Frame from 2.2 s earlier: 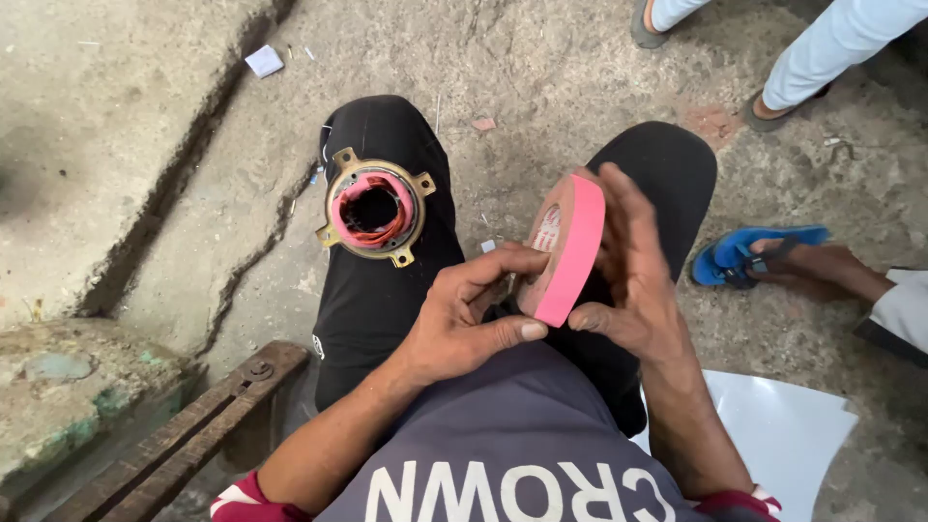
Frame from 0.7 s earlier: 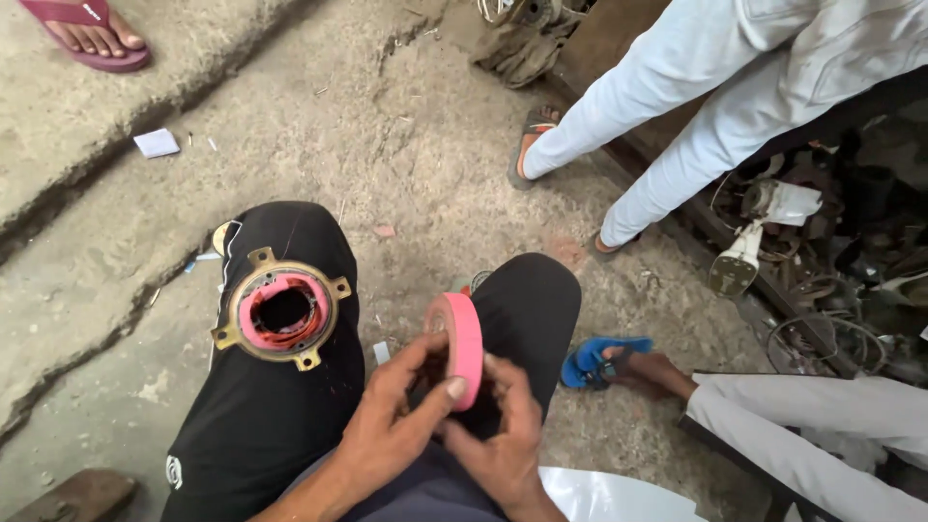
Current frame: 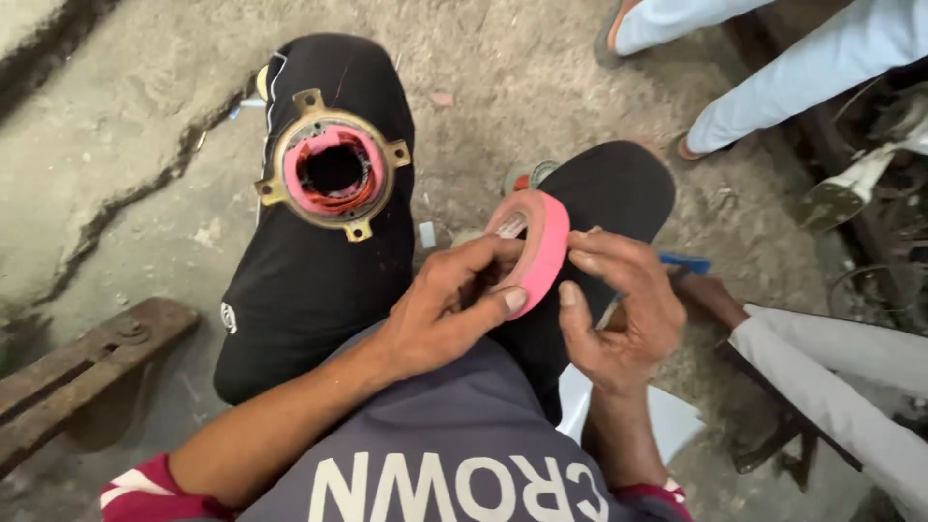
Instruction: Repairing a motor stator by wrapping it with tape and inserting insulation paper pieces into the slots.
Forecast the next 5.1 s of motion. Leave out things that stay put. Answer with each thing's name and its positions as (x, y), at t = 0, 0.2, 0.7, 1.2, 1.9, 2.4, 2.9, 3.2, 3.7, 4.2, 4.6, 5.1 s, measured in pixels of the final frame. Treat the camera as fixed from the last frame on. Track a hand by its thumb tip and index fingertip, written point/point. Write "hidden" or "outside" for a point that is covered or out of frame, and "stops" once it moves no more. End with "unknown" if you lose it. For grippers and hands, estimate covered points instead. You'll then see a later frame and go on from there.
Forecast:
pink tape roll: (525, 252) (521, 262) (507, 267) (506, 272) (524, 281) (553, 304) (576, 316) (563, 312) (612, 323) (596, 353) (593, 368) (602, 393)
metal scissors: hidden hidden hidden hidden hidden hidden hidden hidden hidden (578, 385) (632, 427) (618, 425)
left hand: (521, 297)/(536, 260) (511, 308)/(527, 273) (508, 308)/(511, 277) (506, 309)/(515, 281) (540, 338)/(543, 299) (538, 369)/(546, 328) (550, 340)/(561, 325) (545, 322)/(547, 312) (596, 319)/(599, 308) (587, 307)/(584, 314) (596, 327)/(598, 322) (615, 352)/(609, 345)
right hand: (567, 285)/(583, 257) (558, 285)/(566, 266) (550, 270)/(558, 272) (555, 294)/(560, 268) (549, 295)/(565, 288) (622, 251)/(615, 266) (577, 322)/(599, 311) (593, 328)/(596, 313) (486, 391)/(494, 389) (551, 414)/(556, 405) (637, 492)/(664, 434) (638, 475)/(662, 418)

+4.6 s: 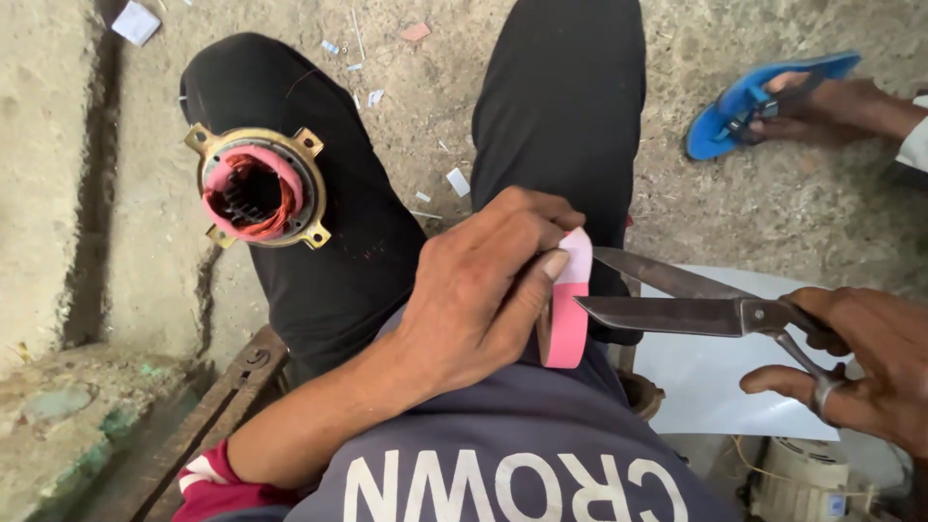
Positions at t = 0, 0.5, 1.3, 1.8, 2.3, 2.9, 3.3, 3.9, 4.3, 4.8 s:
pink tape roll: (563, 307) (588, 331) (591, 260) (599, 290) hidden hidden hidden hidden hidden hidden
metal scissors: (740, 315) (714, 319) (606, 285) (611, 272) (585, 260) hidden hidden hidden hidden hidden
small piece of pink tape: hidden (617, 274) (612, 253) (524, 231) (493, 205) (554, 246) (499, 255) (424, 292) (432, 285) (406, 284)
left hand: (558, 255)/(555, 250) (602, 274)/(587, 269) (599, 252)/(590, 278) (513, 227)/(510, 245) (487, 194)/(490, 215) (536, 243)/(538, 248) (477, 258)/(480, 255) (387, 285)/(387, 281) (399, 278)/(405, 278) (392, 281)/(386, 282)
right hand: (757, 391)/(789, 314) (754, 371)/(776, 297) (578, 350)/(619, 291) (601, 295)/(615, 295) (565, 285)/(579, 282) (666, 268)/(678, 251) (517, 266)/(515, 242) (439, 280)/(440, 264) (445, 283)/(448, 265) (413, 302)/(414, 266)

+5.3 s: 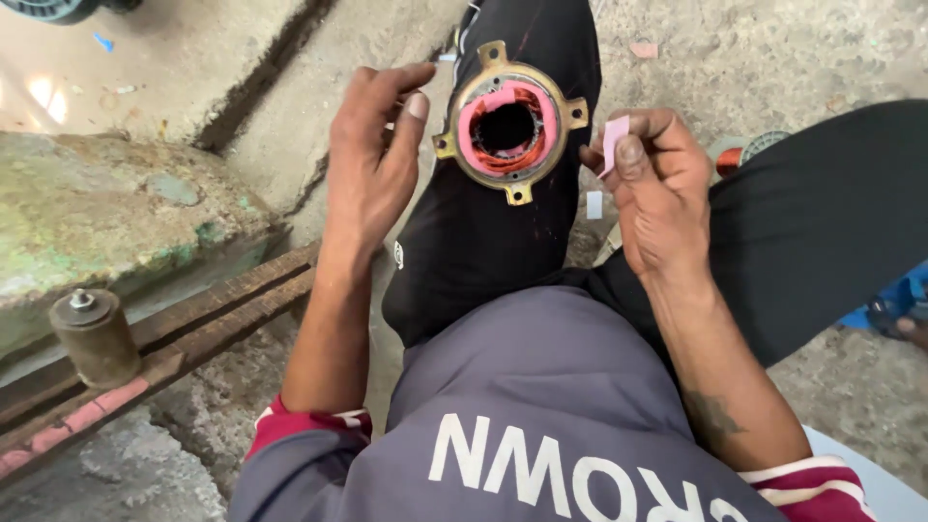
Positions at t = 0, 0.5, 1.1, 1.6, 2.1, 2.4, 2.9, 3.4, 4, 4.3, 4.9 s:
small piece of pink tape: (613, 145) (585, 103) (562, 225) (578, 185) (597, 171) (596, 175) (591, 205) (574, 218) (567, 201) (562, 207) (560, 208)
motor stator with copper windings: (508, 125) (512, 135) (550, 137) stops
left hand: (419, 97)/(426, 78) (440, 155)/(444, 118) (385, 167)/(387, 151) (502, 189)/(488, 125) (503, 166)/(490, 111) (534, 169)/(545, 129) (521, 167)/(527, 153) (482, 95)/(503, 21) (423, 179)/(453, 129) (492, 192)/(514, 152) (493, 189)/(517, 148)
right hand: (623, 140)/(621, 136) (605, 92)/(601, 83) (578, 221)/(588, 215) (586, 179)/(603, 183) (606, 169)/(623, 180) (604, 169)/(624, 177) (612, 211)/(640, 199) (589, 217)/(619, 198) (579, 198)/(602, 201) (576, 206)/(599, 209) (579, 205)/(600, 181)

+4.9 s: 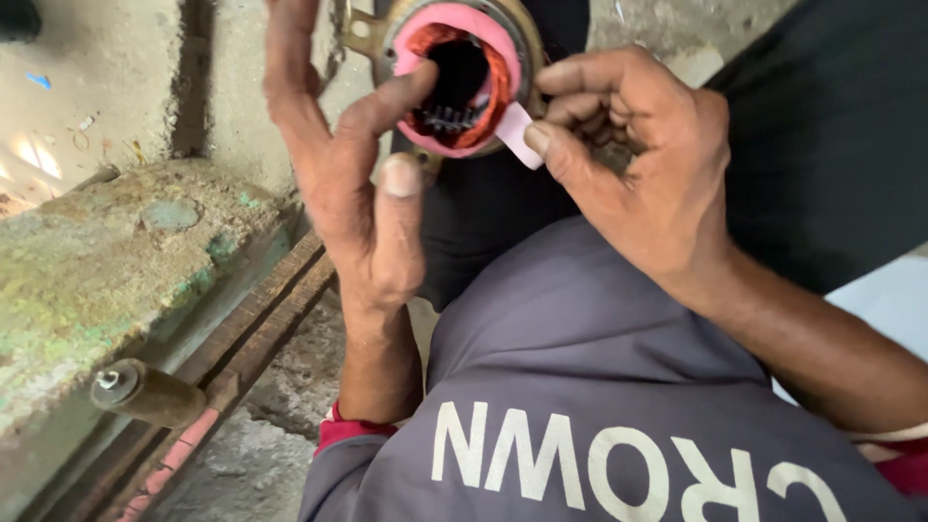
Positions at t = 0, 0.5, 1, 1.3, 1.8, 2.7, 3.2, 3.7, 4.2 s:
small piece of pink tape: (518, 135) (522, 112) (527, 118) (514, 135) (494, 160) (481, 149) (479, 156) (471, 159) (469, 151)
motor stator with copper windings: (457, 73) (457, 73) (457, 73) (435, 86) (425, 97) (433, 89) (419, 91) (398, 103) (397, 108)
left hand: (405, 159)/(427, 80) (405, 150)/(424, 55) (421, 142)/(438, 54) (436, 138)/(429, 94) (438, 144)/(432, 116) (433, 139)/(417, 122) (448, 136)/(419, 143) (440, 174)/(424, 139) (456, 170)/(435, 169)
right hand: (540, 123)/(559, 78) (540, 95)/(553, 92) (540, 92)/(557, 93) (532, 119)/(549, 115) (519, 124)/(535, 118) (504, 144)/(528, 112) (506, 141)/(531, 108) (490, 145)/(512, 112) (486, 148)/(511, 113)

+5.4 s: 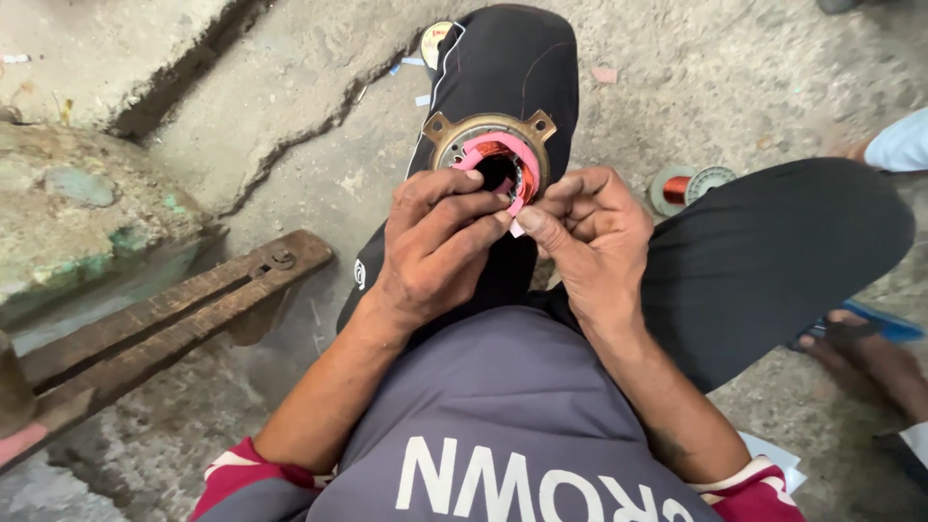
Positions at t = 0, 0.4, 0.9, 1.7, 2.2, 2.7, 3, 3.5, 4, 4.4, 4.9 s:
small piece of pink tape: (516, 216) (515, 217) (512, 209) (508, 197) hidden hidden hidden (491, 204) (507, 204) (505, 212) (533, 232)
motor stator with copper windings: (493, 170) (483, 169) (479, 164) (472, 159) (465, 195) (473, 172) (470, 163) (470, 168) (485, 164) (489, 174) (506, 198)
left hand: (497, 223)/(501, 215) (488, 224)/(488, 219) (493, 226)/(484, 221) (480, 230)/(477, 217) (471, 250)/(470, 246) (493, 230)/(471, 215) (489, 219)/(467, 212) (487, 221)/(469, 210) (486, 213)/(477, 207) (478, 247)/(453, 205) (446, 154)/(468, 130)
right hand: (528, 213)/(554, 200) (545, 217)/(565, 187) (507, 208)/(511, 199) (525, 229)/(502, 211) (494, 245)/(489, 226) (517, 223)/(498, 209) (513, 207)/(491, 192) (539, 172)/(558, 86) (517, 178)/(539, 99) (500, 272)/(560, 98) (485, 247)/(558, 116)

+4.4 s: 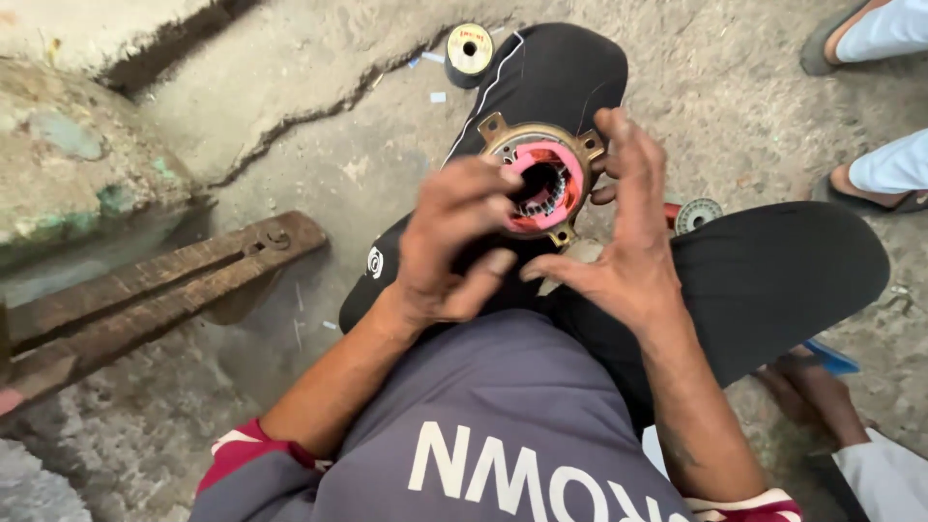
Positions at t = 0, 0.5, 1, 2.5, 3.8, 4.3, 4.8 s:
small piece of pink tape: (548, 219) (564, 242) hidden hidden hidden hidden hidden
motor stator with copper windings: (538, 181) (542, 207) (564, 280) (538, 231) (531, 221) (544, 250) (531, 260)
left hand: (522, 249)/(512, 205) (491, 157)/(512, 137) (488, 267)/(575, 186) (491, 238)/(528, 171) (464, 195)/(535, 162) (482, 247)/(551, 183) (445, 251)/(552, 203)
right hand: (523, 278)/(613, 120) (509, 252)/(620, 137) (532, 348)/(660, 174) (563, 220)/(589, 243) (559, 211)/(580, 212) (649, 265)/(660, 233) (556, 312)/(535, 297)

